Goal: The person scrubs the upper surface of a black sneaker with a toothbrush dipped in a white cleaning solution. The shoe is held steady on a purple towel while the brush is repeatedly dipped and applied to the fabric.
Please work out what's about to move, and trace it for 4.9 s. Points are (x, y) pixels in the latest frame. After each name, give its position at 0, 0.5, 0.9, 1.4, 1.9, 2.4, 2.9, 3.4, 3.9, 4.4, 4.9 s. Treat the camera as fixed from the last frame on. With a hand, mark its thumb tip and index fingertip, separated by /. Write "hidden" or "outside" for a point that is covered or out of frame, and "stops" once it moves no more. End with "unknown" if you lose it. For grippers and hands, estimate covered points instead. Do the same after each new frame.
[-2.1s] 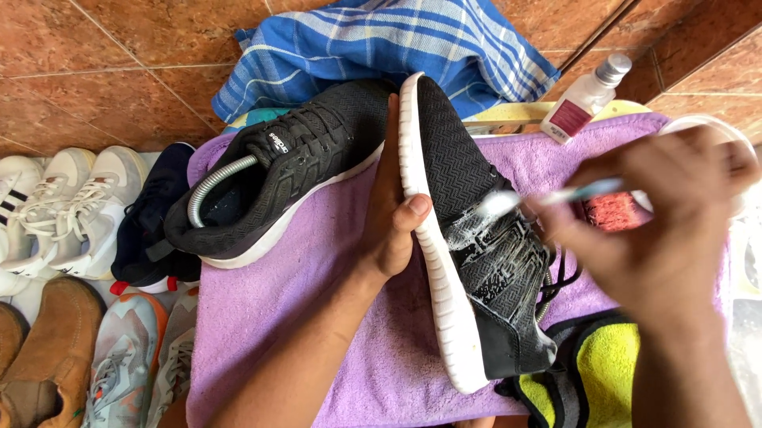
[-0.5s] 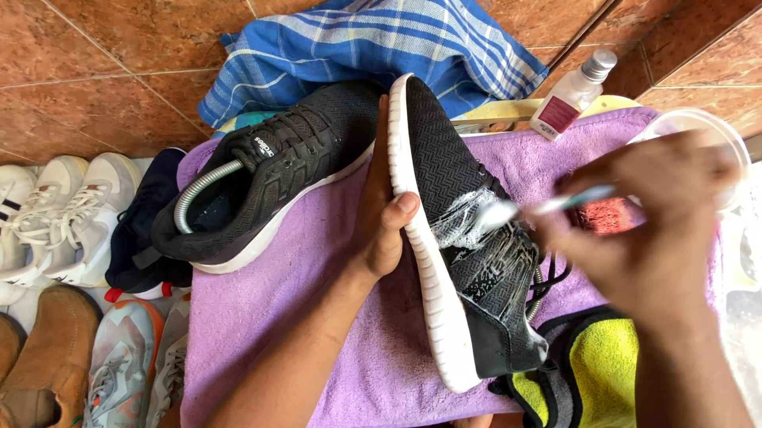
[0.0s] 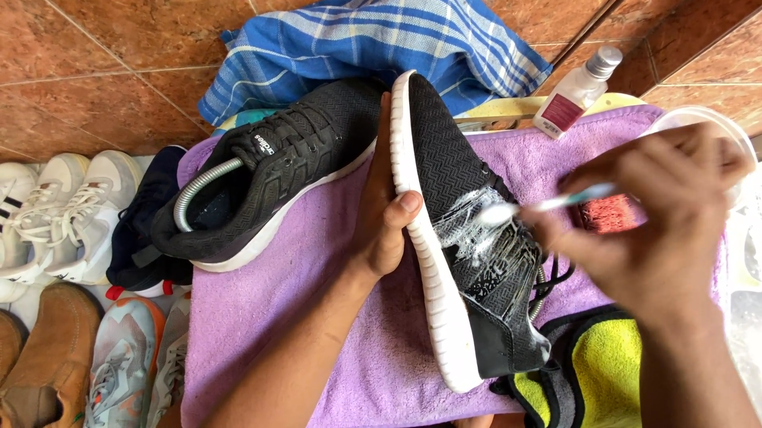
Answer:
white and teal toothbrush: (554, 203) (543, 190) (509, 221) (549, 196) (516, 215) (547, 198) (531, 181) (558, 183) (578, 175) (570, 182) (579, 216)
left hand: (412, 199)/(387, 103) (415, 198)/(387, 103) (414, 198)/(389, 103) (417, 198)/(390, 104) (421, 199)/(392, 105) (424, 198)/(394, 106) (422, 198)/(395, 106) (422, 199)/(395, 107) (418, 197)/(398, 108) (411, 197)/(397, 110) (410, 199)/(396, 125)
right hand: (511, 217)/(554, 211) (490, 225)/(553, 195) (478, 237)/(530, 206) (497, 217)/(559, 193) (474, 233)/(528, 206) (494, 223)/(554, 191) (474, 213)/(532, 175) (511, 207)/(575, 186) (543, 195)/(582, 187) (536, 199)/(570, 191) (557, 235)/(583, 220)

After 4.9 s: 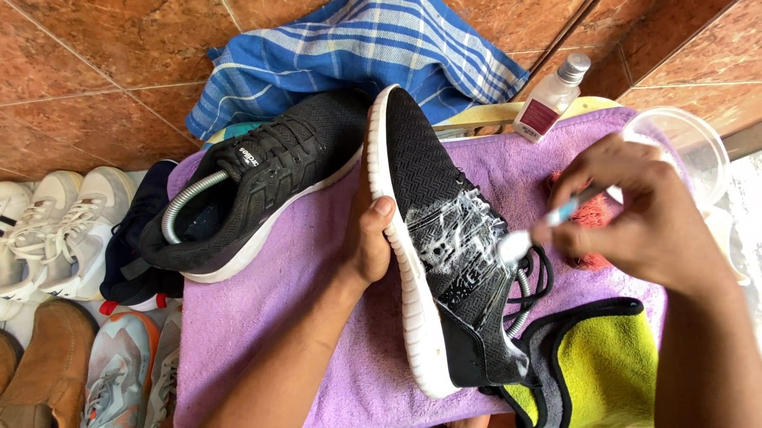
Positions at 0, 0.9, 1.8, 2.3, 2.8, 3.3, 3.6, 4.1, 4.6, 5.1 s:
white and teal toothbrush: (556, 218) (548, 262) (521, 239) (504, 195) (539, 236) (562, 289) (555, 290) (517, 338) (497, 326) (525, 311)
left hand: (393, 206)/(379, 134) (390, 203)/(379, 110) (397, 202)/(382, 118) (400, 200)/(384, 119) (398, 201)/(384, 120) (387, 200)/(378, 107) (386, 201)/(378, 107) (394, 199)/(380, 117) stops
right hand: (536, 236)/(561, 221) (515, 299)/(557, 268) (475, 276)/(522, 248) (462, 229)/(507, 204) (504, 267)/(540, 240) (532, 316)/(561, 296) (528, 316)/(558, 298) (472, 358)/(518, 334) (470, 345)/(505, 311) (503, 327)/(538, 303)

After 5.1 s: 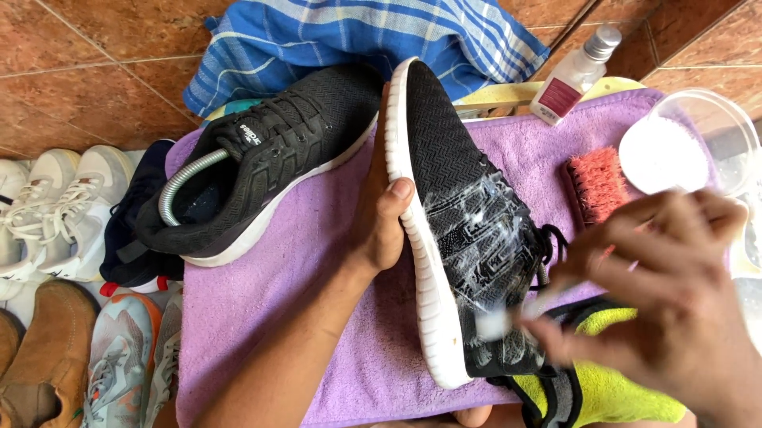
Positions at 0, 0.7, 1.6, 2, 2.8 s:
white and teal toothbrush: (542, 300) (569, 334) (562, 328) (575, 251) (549, 214)
right hand: (517, 317)/(556, 291) (544, 357)/(579, 320) (542, 358)/(564, 326) (541, 274)/(574, 258) (494, 235)/(546, 217)

